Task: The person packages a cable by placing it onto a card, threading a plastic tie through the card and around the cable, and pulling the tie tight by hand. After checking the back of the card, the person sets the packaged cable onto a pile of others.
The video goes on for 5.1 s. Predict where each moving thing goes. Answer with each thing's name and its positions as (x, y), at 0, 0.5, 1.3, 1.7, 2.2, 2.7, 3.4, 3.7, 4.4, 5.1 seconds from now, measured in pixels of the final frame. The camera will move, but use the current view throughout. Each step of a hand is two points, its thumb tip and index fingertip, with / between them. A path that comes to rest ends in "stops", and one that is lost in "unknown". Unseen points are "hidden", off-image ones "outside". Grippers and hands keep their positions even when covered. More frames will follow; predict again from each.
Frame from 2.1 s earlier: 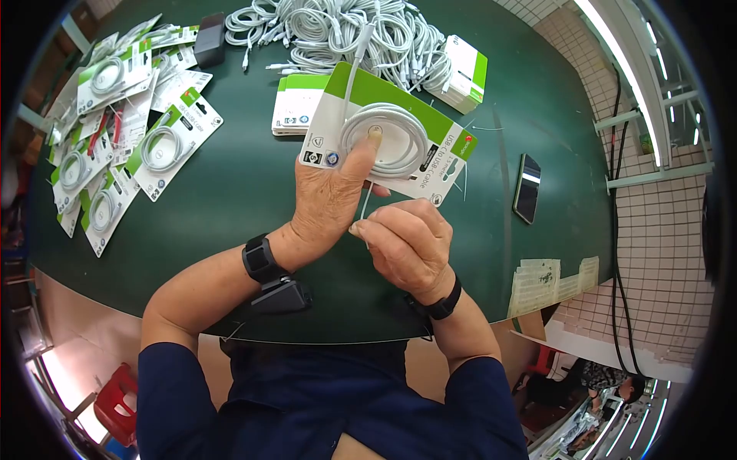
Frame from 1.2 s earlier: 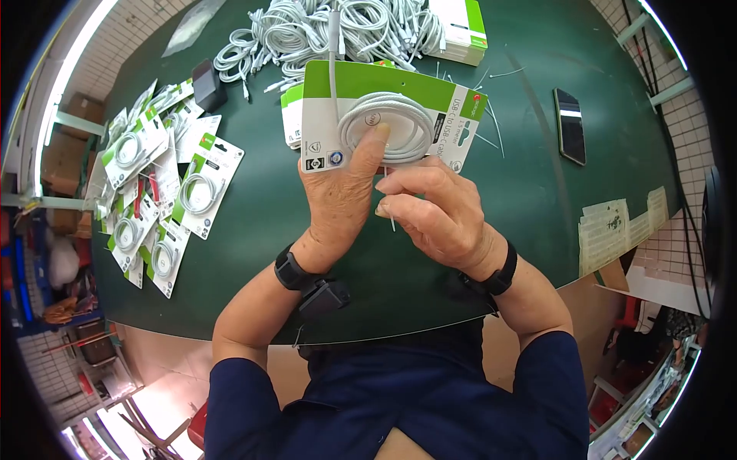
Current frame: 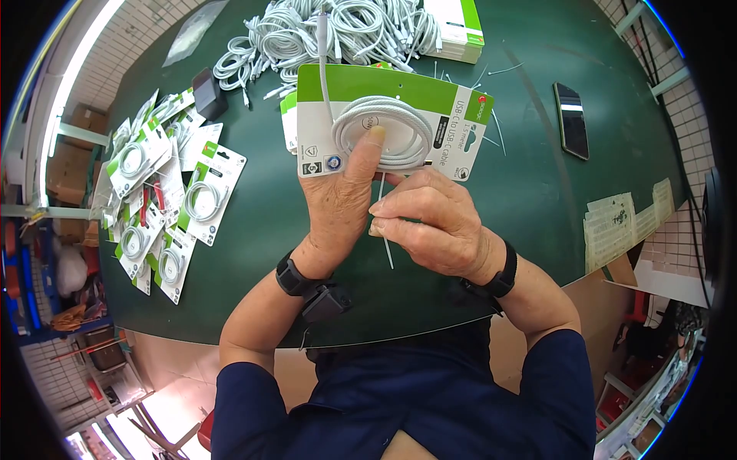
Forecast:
green and white packaging card: (391, 124) (395, 128) (392, 133) (387, 126) (381, 124) (380, 124) (388, 130) (395, 133) (424, 156) (427, 160)
coiled white cable: (382, 133) (386, 139) (397, 144) (394, 144) (394, 143) (393, 143) (397, 141) (396, 142) (417, 173) (419, 165)
white zip tie: (381, 219) (385, 221) (407, 149) (397, 193) (400, 195) (398, 197) (399, 187) (396, 188) (417, 207) (408, 201)
left hand: (372, 133)/(357, 107) (375, 136)/(361, 110) (393, 146)/(391, 135) (387, 143)/(385, 133) (387, 144)/(385, 131) (387, 142)/(385, 129) (392, 152)/(395, 143) (388, 148)/(393, 141) (409, 161)/(409, 149) (419, 165)/(413, 149)
right hand: (381, 231)/(381, 225) (379, 225)/(383, 224) (412, 160)/(398, 150) (412, 196)/(395, 195) (412, 186)/(405, 190) (409, 188)/(402, 192) (406, 176)/(401, 168) (406, 178)/(400, 175) (474, 111)/(467, 108) (437, 164)/(415, 134)

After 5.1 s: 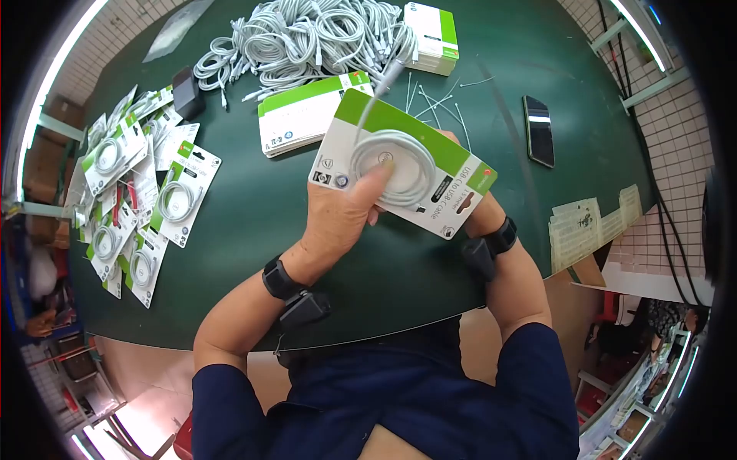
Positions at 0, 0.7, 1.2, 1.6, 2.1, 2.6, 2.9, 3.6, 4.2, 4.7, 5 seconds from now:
green and white packaging card: (401, 164) (408, 164) (401, 166) (398, 176) (389, 188) (362, 175) (366, 189) (378, 193) (375, 184) (366, 179) (364, 176)
coiled white cable: (393, 169) (401, 160) (393, 156) (392, 168) (371, 200) (349, 181) (352, 196) (365, 191) (370, 187) (364, 185) (363, 181)
white zip tie: (381, 202) (388, 191) (385, 196) (383, 200) (365, 201) (348, 201) hidden hidden (369, 161) (362, 156) (359, 155)
left hand: (393, 169)/(388, 154) (405, 194)/(392, 154) (391, 180)/(385, 169) (381, 183)/(381, 177) (378, 203)/(369, 183) (346, 197)/(333, 174) (327, 190)/(279, 124) (338, 190)/(359, 148) (342, 185)/(363, 144) (342, 180)/(355, 155) (338, 178)/(346, 167)
right hand: (410, 169)/(390, 140) (407, 204)/(396, 170) (414, 185)/(393, 163) (413, 180)/(394, 169) (401, 165)/(409, 168) (399, 179)/(393, 159) (400, 185)/(392, 163) (386, 192)/(379, 163) (390, 177)/(385, 165) (382, 167)/(390, 160) (381, 171)/(387, 165)

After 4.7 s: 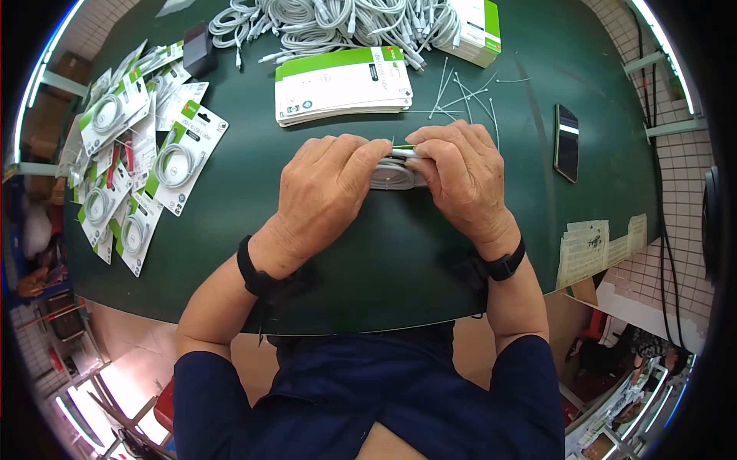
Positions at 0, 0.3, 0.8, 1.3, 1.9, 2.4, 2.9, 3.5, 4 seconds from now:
green and white packaging card: (394, 168) (392, 164) (392, 165) (406, 161) (403, 161) (414, 172) (423, 188) (441, 210) (440, 211)
coiled white cable: (390, 174) (389, 169) (390, 170) (393, 169) (381, 170) (393, 180) (401, 194) (420, 215) (422, 216)
white zip tie: (393, 141) (390, 139) (388, 138) (391, 136) hidden hidden (409, 160) (425, 178) (424, 181)
white zip tie: (449, 116) (449, 116) (449, 116) (449, 116) (449, 116) (449, 116) (460, 136) (464, 152) (435, 158)
left hand: (365, 164)/(385, 140) (360, 162)/(374, 152) (365, 163)/(374, 155) (367, 169)/(375, 155) (365, 158)/(364, 152) (376, 168)/(376, 163) (379, 184)/(387, 178) (396, 205)/(402, 203) (398, 208)/(402, 203)
right hand: (412, 156)/(425, 151) (410, 161)/(421, 156) (414, 164)/(422, 158) (435, 150)/(444, 138) (471, 132)/(480, 133) (477, 133)/(484, 129) (467, 142)/(475, 137) (468, 121)/(467, 129) (439, 125)/(442, 137)

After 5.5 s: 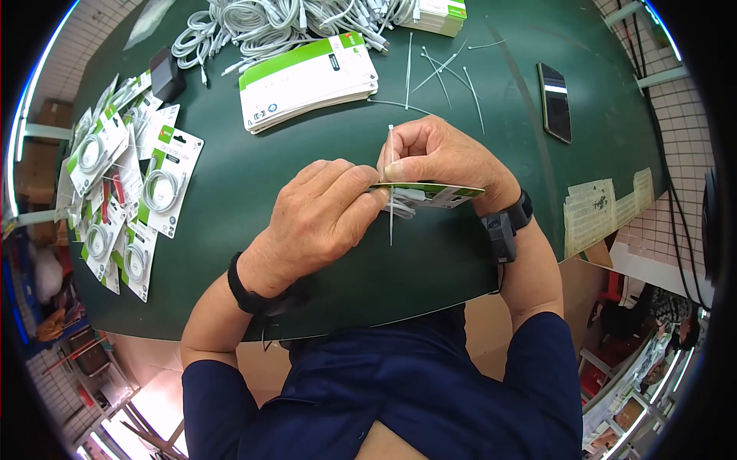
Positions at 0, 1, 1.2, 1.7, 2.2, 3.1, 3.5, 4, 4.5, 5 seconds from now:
green and white packaging card: (415, 194) (416, 197) (418, 201) (375, 202) (374, 203) (377, 207) (376, 209) (377, 209) (376, 209) (372, 205)
coiled white cable: (398, 204) (403, 210) (405, 213) (372, 206) (370, 201) (372, 202) (375, 207) (374, 208) (372, 207) (366, 205)
white zip tie: (391, 186) (352, 207) (358, 189) (373, 140) (377, 145) (369, 159) (373, 152) (370, 154) (369, 168) (387, 212)
left hand: (370, 198)/(372, 194) (370, 202)/(379, 204) (370, 208)/(375, 206) (355, 187)/(354, 175) (351, 184)/(351, 173) (355, 185)/(355, 176) (361, 193)/(360, 182) (363, 191)/(362, 180) (359, 191)/(358, 178) (351, 186)/(361, 173)
right hand: (385, 170)/(388, 173) (384, 179)/(376, 176) (388, 189)/(372, 174) (387, 172)/(374, 137) (379, 191)/(365, 155) (370, 152)/(371, 148) (371, 143)/(371, 143) (367, 145)/(367, 144) (368, 156)/(353, 151) (382, 198)/(354, 190)

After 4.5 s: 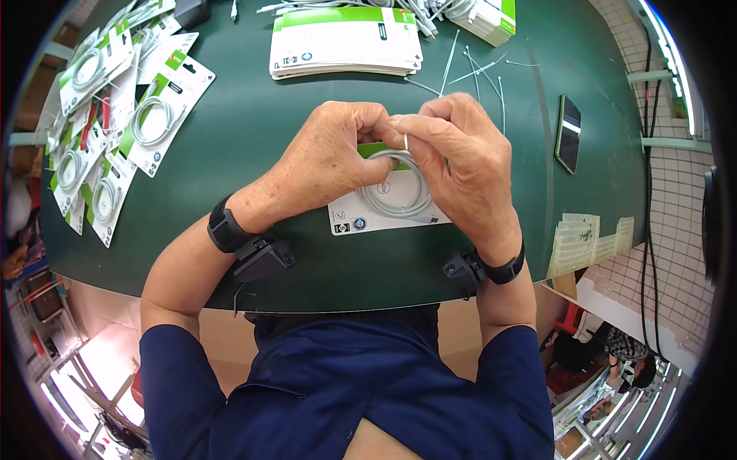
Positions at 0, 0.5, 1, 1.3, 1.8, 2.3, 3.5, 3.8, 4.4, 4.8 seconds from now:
green and white packaging card: (400, 186) (400, 181) (396, 169) (394, 171) (391, 168) (391, 168) (393, 167) (404, 162) (411, 162) (414, 173)
coiled white cable: (396, 184) (394, 180) (389, 169) (387, 170) (384, 168) (384, 168) (384, 168) (391, 162) (397, 163) (398, 174)
white zip tie: (401, 213) (398, 208) (396, 201) (393, 203) (391, 200) (391, 200) (392, 201) (398, 201) (401, 201) (402, 210)
white zip tie: (407, 143) (415, 191) (409, 147) (411, 145) (407, 145) (406, 145) (394, 144) (393, 134) (397, 134) (401, 147)
left hand: (386, 164)/(388, 151) (383, 156)/(395, 146) (376, 143)/(389, 131) (374, 145)/(391, 134) (372, 142)/(388, 130) (371, 144)/(388, 132) (372, 143)/(384, 134) (369, 134)/(388, 118) (379, 136)/(391, 121) (378, 149)/(392, 137)
right hand: (416, 129)/(404, 118) (418, 175)/(396, 159) (420, 159)/(416, 159) (412, 162)/(434, 178) (406, 163)/(434, 176) (407, 159)/(436, 173) (421, 150)/(422, 145) (491, 97)/(502, 76) (453, 154)/(420, 115) (417, 155)/(406, 144)

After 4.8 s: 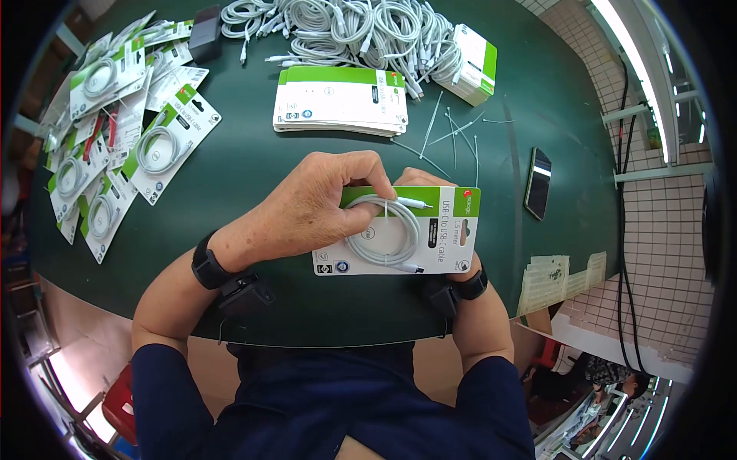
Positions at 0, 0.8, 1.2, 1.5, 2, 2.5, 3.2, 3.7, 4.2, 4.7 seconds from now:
green and white packaging card: (396, 230) (397, 257) (401, 202) (386, 158) (390, 182) (387, 186) (385, 139) (405, 166) (443, 159) (427, 164)
coiled white cable: (382, 230) (381, 255) (389, 208) (375, 176) (377, 198) (375, 202) (373, 158) (393, 183) (437, 176) (423, 183)
white zip tie: (385, 260) (397, 219) (404, 173) (397, 190) hidden hidden (405, 170) hidden hidden hidden
white zip tie: (386, 207) (394, 205) (392, 154) hidden hidden hidden (342, 143) hidden hidden hidden
left hand: (367, 208)/(380, 199) (372, 258)/(394, 237) (371, 208)/(386, 183) (366, 166)/(367, 115) (368, 193)/(383, 143) (365, 193)/(384, 145) (352, 152)/(348, 95) (373, 160)/(379, 130) (396, 215)/(432, 201) (402, 227)/(422, 218)
right hand: (399, 215)/(389, 203) (411, 194)/(413, 195) (443, 163)/(450, 160) (436, 177)/(451, 167) (405, 185)/(406, 174) (404, 187)/(397, 174) (454, 161)/(480, 135) (425, 181)/(406, 157) (467, 160)/(441, 137) (443, 164)/(422, 147)

